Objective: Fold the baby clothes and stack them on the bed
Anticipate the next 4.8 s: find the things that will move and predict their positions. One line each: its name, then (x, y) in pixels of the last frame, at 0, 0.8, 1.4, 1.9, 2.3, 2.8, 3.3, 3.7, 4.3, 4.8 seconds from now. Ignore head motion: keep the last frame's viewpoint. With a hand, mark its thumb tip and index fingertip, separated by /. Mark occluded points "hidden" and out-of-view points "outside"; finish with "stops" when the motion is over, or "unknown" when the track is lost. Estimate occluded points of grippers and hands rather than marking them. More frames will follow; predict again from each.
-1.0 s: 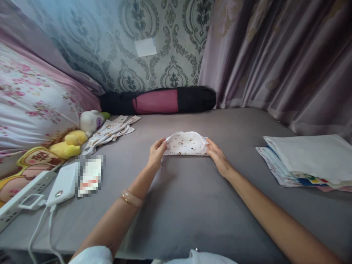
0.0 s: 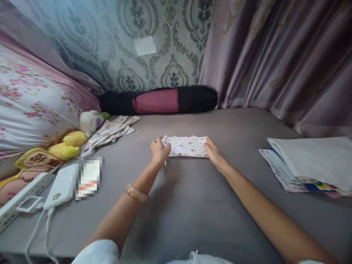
left hand: (168, 144)/(163, 138) (183, 145)/(185, 139) (176, 145)/(173, 139) (172, 145)/(167, 139) (177, 144)/(173, 138) (178, 144)/(174, 138) (183, 147)/(180, 140) (183, 147)/(183, 140) (162, 134)/(166, 133) (151, 134)/(156, 134)

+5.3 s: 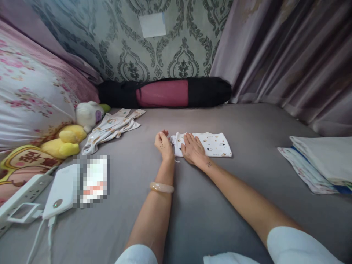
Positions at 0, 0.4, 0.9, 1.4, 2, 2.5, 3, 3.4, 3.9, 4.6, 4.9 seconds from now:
left hand: (161, 132)/(166, 131) (157, 132)/(163, 129) (152, 132)/(158, 130) (152, 132)/(157, 131) (181, 133)/(183, 129) (193, 141)/(194, 135) (198, 144)/(194, 137) (196, 145)/(192, 137) (190, 142)/(185, 136) (179, 138)/(182, 135) (180, 139)/(182, 137)
right hand: (183, 144)/(185, 135) (174, 143)/(176, 134) (171, 144)/(174, 135) (170, 147)/(171, 138) (186, 146)/(185, 137) (201, 144)/(200, 135) (205, 143)/(205, 134) (208, 142)/(211, 135) (212, 142)/(216, 135) (217, 137)/(215, 135) (217, 138)/(215, 136)

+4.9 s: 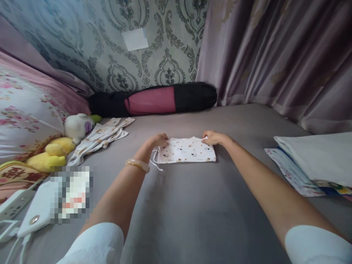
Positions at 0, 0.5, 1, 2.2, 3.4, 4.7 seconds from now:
white baby top with small speckled print and ties: (186, 150) (187, 150) (184, 135) (186, 160) (183, 157) (183, 157)
right hand: (203, 142)/(203, 140) (204, 140)/(202, 138) (211, 128)/(207, 126) (215, 163)/(206, 162) (188, 155)/(185, 145) (193, 153)/(194, 144)

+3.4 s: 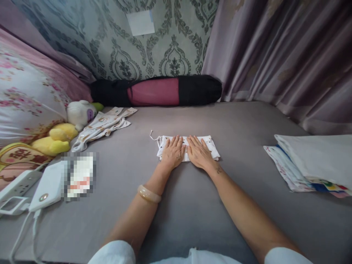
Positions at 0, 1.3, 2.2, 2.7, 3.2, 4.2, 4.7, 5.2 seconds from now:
left hand: (184, 146)/(183, 138) (176, 144)/(170, 137) (170, 141)/(165, 134) (170, 141)/(165, 134) (155, 133)/(163, 133) (139, 136)/(150, 135) (137, 135)/(149, 135) (134, 135)/(146, 135)
right hand: (189, 147)/(186, 138) (194, 146)/(196, 137) (203, 143)/(207, 135) (203, 142)/(207, 134) (192, 146)/(195, 138) (172, 144)/(175, 135) (168, 145)/(173, 136) (158, 145)/(163, 136)

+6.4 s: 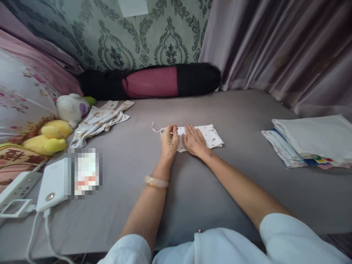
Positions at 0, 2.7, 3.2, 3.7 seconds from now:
white baby top with small speckled print and ties: (193, 137) (218, 139) (340, 137) outside
right hand: (184, 135)/(186, 127) (234, 133)/(232, 133) (345, 129)/(341, 129) outside

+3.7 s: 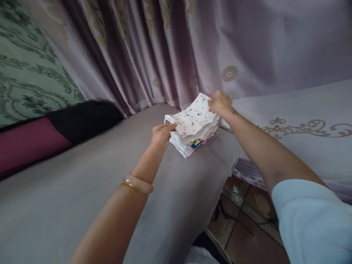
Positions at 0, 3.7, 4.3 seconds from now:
left hand: (178, 123)/(175, 126) outside unknown

